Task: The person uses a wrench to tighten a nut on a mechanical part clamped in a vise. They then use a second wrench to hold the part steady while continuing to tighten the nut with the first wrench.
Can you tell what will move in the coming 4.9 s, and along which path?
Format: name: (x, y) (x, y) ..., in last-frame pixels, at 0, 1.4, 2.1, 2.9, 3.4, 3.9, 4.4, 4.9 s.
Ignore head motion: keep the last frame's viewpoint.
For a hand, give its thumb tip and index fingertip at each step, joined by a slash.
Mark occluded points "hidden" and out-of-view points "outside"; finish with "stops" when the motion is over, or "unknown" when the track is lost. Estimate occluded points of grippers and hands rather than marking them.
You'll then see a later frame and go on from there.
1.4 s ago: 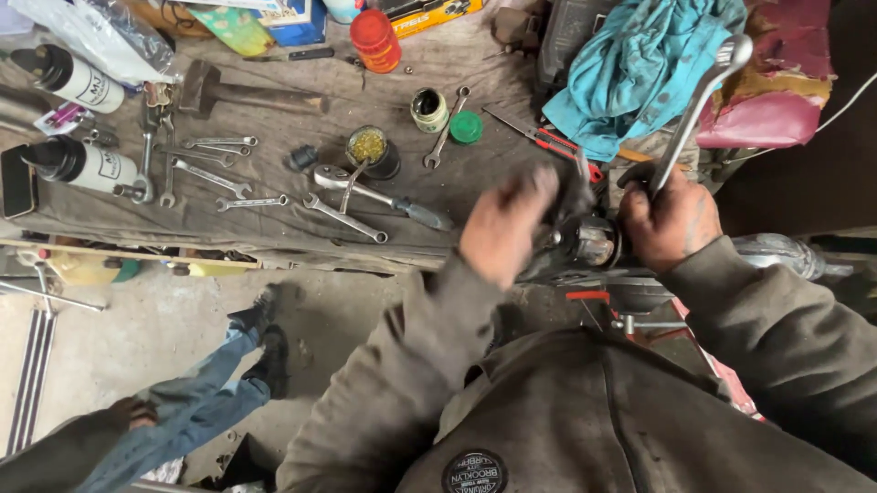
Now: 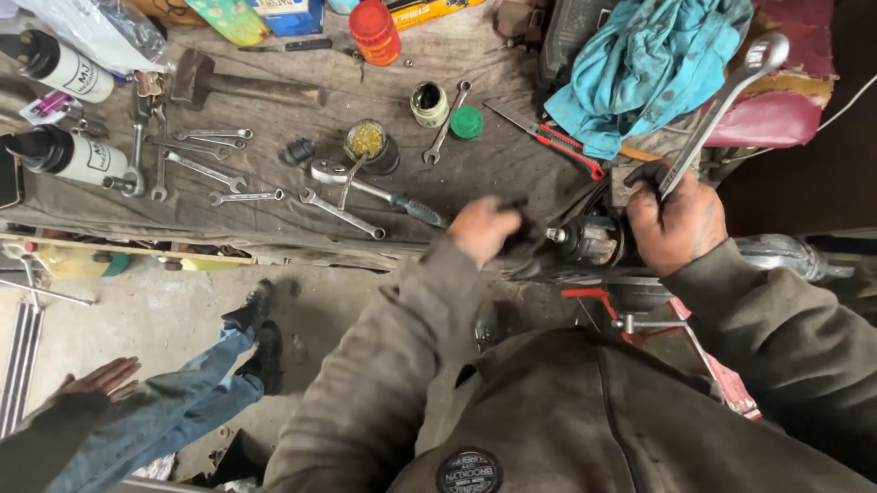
large silver combination wrench: (707, 123) (721, 118) (712, 128) (701, 136) (717, 144) (710, 141) (672, 116) (812, 220)
small silver wrench: hidden (579, 162) (562, 271) (531, 261) (533, 255) (536, 250) (542, 250) (543, 243)
left hand: (520, 218)/(513, 204) (585, 159)/(585, 135) (576, 300)/(566, 258) (550, 285)/(518, 276) (542, 266)/(540, 235) (528, 267)/(531, 246) (523, 262)/(529, 249) (543, 267)/(549, 228)
right hand: (641, 186)/(640, 178) (644, 185)/(639, 178) (641, 191)/(644, 178) (657, 216)/(659, 195) (657, 217)/(653, 198) (670, 176)/(666, 167) (644, 141)/(637, 144) (773, 209)/(745, 206)

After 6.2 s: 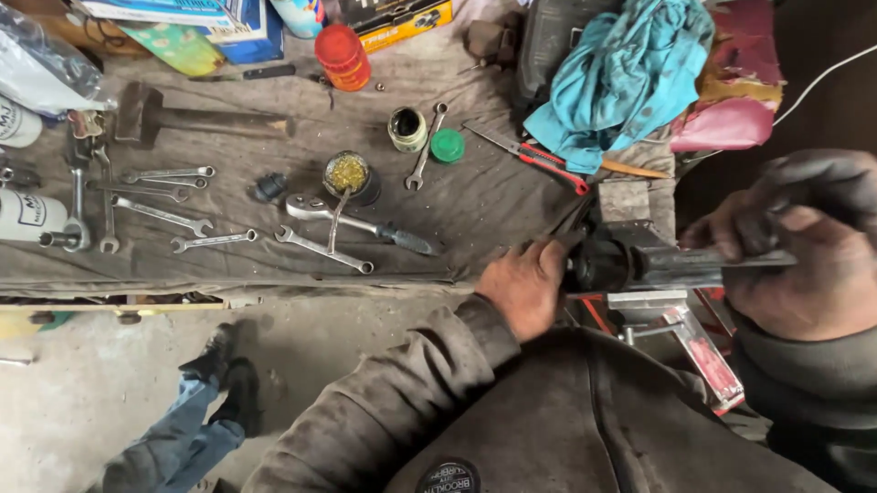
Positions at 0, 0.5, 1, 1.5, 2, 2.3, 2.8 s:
large silver combination wrench: (761, 260) (640, 175) (761, 213) (724, 327) (704, 310) (661, 169) (718, 155)
left hand: (553, 277)/(558, 248) (563, 284)/(577, 235) (577, 306)/(576, 237) (599, 303)/(582, 233) (598, 296)/(580, 229) (595, 307)/(579, 237) (610, 305)/(592, 237)
right hand: (778, 208)/(773, 189) (622, 102)/(617, 112) (871, 148)/(846, 173) outside/(816, 415) (790, 330)/(753, 334) (676, 108)/(659, 117) (818, 37)/(778, 65)

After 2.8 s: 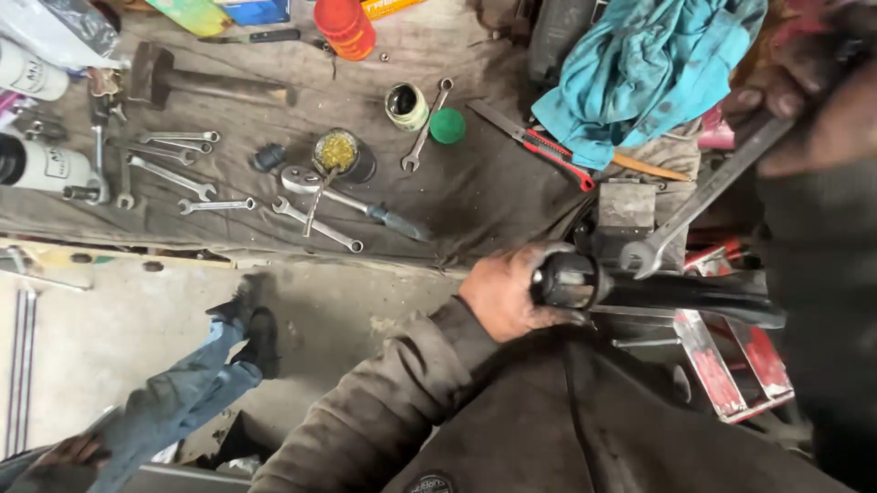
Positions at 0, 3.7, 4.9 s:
large silver combination wrench: (733, 164) (734, 266) hidden
left hand: (574, 323)/(566, 248) (554, 307)/(542, 238) (548, 304)/(527, 235)
right hand: outside/(820, 63) outside/(831, 288) unknown

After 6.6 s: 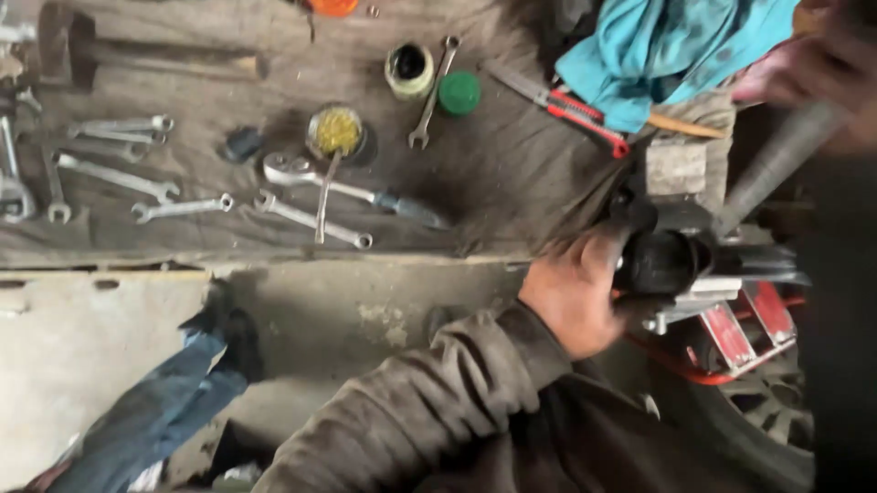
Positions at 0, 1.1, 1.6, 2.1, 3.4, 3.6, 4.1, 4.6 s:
large silver combination wrench: (795, 144) outside (809, 384) hidden (873, 301) (830, 383) (774, 391) hidden
left hand: (645, 300)/(622, 218) (636, 307)/(598, 238) (639, 306)/(612, 235) (628, 302)/(603, 224) (632, 301)/(596, 232) (636, 305)/(600, 233) (642, 309)/(613, 238) (632, 299)/(603, 222)
right hand: (790, 50)/(792, 54) outside outside unknown

